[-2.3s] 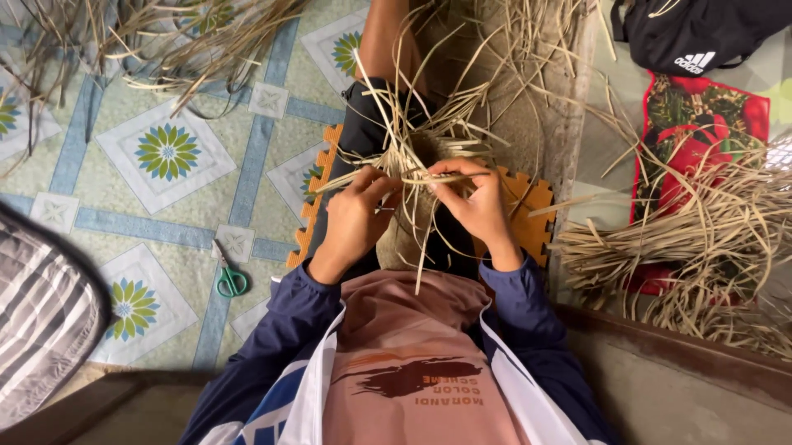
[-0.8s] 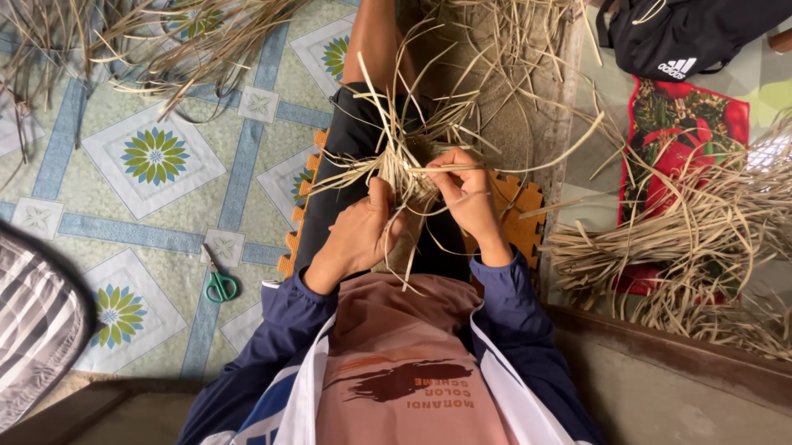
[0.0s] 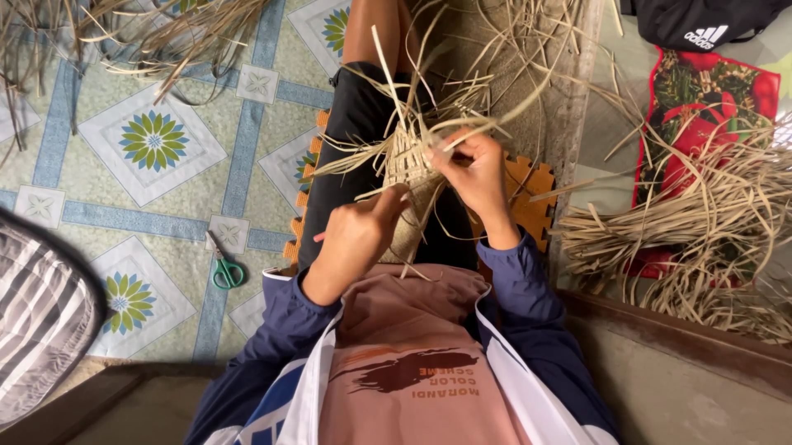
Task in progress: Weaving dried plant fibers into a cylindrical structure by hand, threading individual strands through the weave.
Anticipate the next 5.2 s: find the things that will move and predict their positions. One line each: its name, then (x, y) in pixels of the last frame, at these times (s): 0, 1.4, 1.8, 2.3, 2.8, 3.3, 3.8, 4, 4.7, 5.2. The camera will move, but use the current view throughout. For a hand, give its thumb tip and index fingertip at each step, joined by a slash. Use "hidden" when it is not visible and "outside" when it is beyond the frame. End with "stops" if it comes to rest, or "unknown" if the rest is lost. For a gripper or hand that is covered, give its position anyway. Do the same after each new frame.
woven straw cylinder with loose strands: (408, 198) (408, 200) (415, 203) (424, 206) (432, 204) (429, 206) (427, 202) (427, 202) (421, 198) (389, 193)
pink-handled weaving tool: (322, 236) (340, 190) (350, 187) (390, 167) (393, 168) (386, 166) (385, 173) (387, 171) (383, 162) hidden
left hand: (403, 202)/(406, 193) (406, 169)/(411, 167) (419, 170)/(421, 168) (457, 159)/(450, 156) (455, 159)/(451, 156) (454, 161)/(447, 157) (449, 159)/(450, 160) (450, 157)/(456, 158) (462, 164)/(464, 130) (418, 131)/(402, 132)
right hand: (424, 154)/(433, 146) (433, 154)/(431, 139) (541, 129)/(520, 104) (480, 148)/(481, 151) (481, 156)/(484, 150) (480, 158)/(481, 151) (475, 150)/(475, 144) (470, 151)/(471, 141) (478, 147)/(480, 141) (433, 140)/(435, 137)

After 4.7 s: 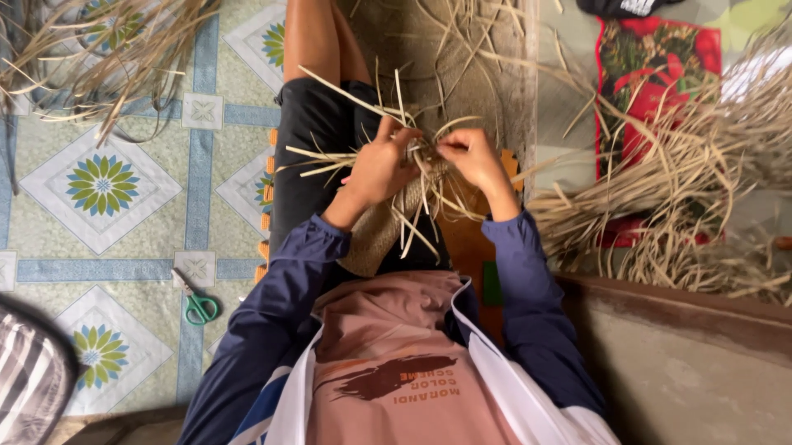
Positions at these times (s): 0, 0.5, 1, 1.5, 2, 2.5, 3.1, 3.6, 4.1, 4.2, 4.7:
woven straw cylinder with loose strands: (390, 210) (354, 210) (331, 247) (337, 368) (373, 344) (371, 325) (375, 231) (362, 275) (366, 267) (367, 262) (359, 261)
pink-handled weaving tool: (346, 180) hidden hidden hidden hidden hidden hidden hidden hidden hidden (236, 285)
left hand: (424, 171)/(420, 140) (371, 146)/(356, 149) (328, 172)/(310, 177) outside/(324, 416) (345, 433)/(354, 407) (376, 306)/(365, 289) (327, 291)/(343, 284) (389, 382)/(444, 346) (345, 251)/(350, 250) (352, 251)/(348, 247) (352, 241)/(363, 225)
right hand: (438, 153)/(439, 148) (388, 153)/(389, 150) (353, 182)/(351, 183) (377, 374)/(382, 367) (404, 377)/(408, 366) (435, 316)/(442, 288) (422, 187)/(425, 168) (399, 242)/(406, 234) (402, 188)/(404, 196) (402, 179)/(405, 187) (401, 195)/(397, 210)

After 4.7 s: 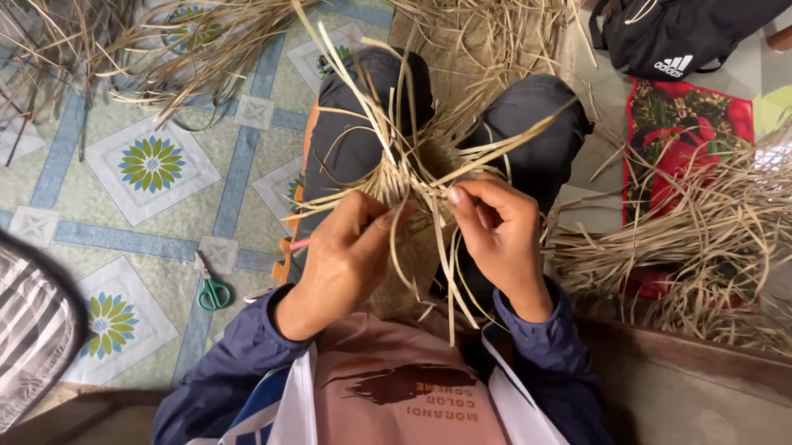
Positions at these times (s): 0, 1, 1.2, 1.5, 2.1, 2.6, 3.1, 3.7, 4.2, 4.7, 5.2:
woven straw cylinder with loose strands: (406, 241) (419, 237) (421, 235) (423, 229) (419, 234) (414, 236) (409, 239) (409, 240) (407, 240) (415, 240) (403, 238)
pink-handled weaving tool: (301, 244) (321, 237) (323, 233) (327, 229) (334, 220) (336, 220) (331, 222) (332, 226) (328, 219) (330, 227) (326, 228)
left hand: (405, 220)/(416, 207) (410, 211)/(418, 205) (403, 204)/(415, 200) (411, 194)/(427, 199) (426, 196)/(445, 162) (429, 199)/(444, 161) (419, 187)/(432, 186) (425, 190)/(438, 191) (428, 194)/(437, 198) (432, 203)/(442, 195) (428, 202)/(434, 194)
right hand: (450, 188)/(444, 202) (442, 188)/(439, 204) (439, 187)/(437, 197) (473, 155)/(475, 150) (499, 275)/(519, 240) (493, 203)/(479, 186) (477, 178)/(468, 173) (469, 182)/(465, 181) (479, 182)/(481, 174) (473, 176)/(472, 171) (474, 176)/(468, 177)

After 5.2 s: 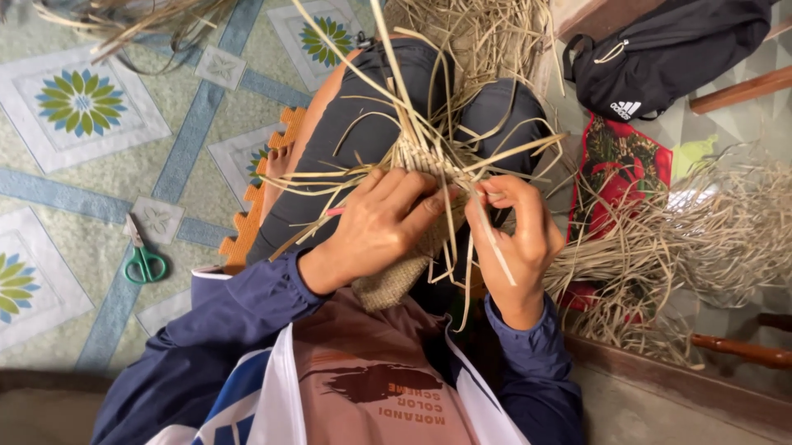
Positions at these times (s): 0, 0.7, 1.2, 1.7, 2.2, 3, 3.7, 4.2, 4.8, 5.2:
woven straw cylinder with loose strands: (411, 232) (394, 222) (412, 227) (412, 236) (415, 238) (420, 248) (409, 246) (406, 243) (423, 241) (421, 230)
pink-handled weaving tool: (335, 211) (320, 211) (313, 204) (329, 166) (334, 170) (343, 178) (214, 249) (190, 245) (262, 237) (328, 229)
left hand: (447, 200)/(450, 194) (429, 191)/(432, 184) (426, 184)/(433, 171) (444, 176)/(440, 163) (435, 189)/(433, 174) (445, 211)/(438, 206) (307, 267)/(303, 273) (272, 258)/(286, 263) (422, 230)/(432, 217) (446, 241)/(462, 202)
right hand: (487, 183)/(486, 182) (465, 179)/(466, 171) (475, 181)/(468, 167) (466, 185)/(479, 156) (476, 191)/(510, 173) (444, 213)/(454, 173) (453, 207)/(456, 197) (460, 205)/(460, 199) (448, 199)/(463, 194) (457, 200)/(463, 199)

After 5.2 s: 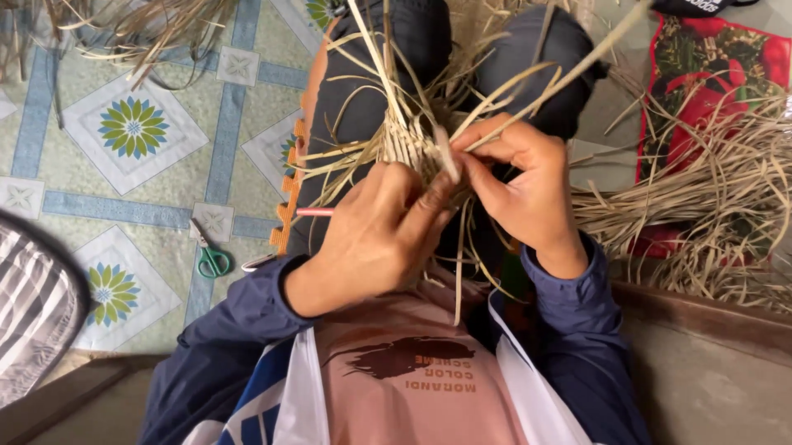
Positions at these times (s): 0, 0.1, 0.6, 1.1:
woven straw cylinder with loose strands: (421, 198) (417, 200) (411, 209) (403, 215)
pink-handled weaving tool: (316, 211) (307, 204) (309, 216) (305, 230)
left hand: (447, 207)/(455, 162) (443, 204)/(445, 168) (400, 174)/(420, 153) (400, 170)/(417, 168)
right hand: (461, 158)/(467, 156) (459, 155)/(464, 151) (452, 153)/(464, 132) (447, 152)/(462, 126)

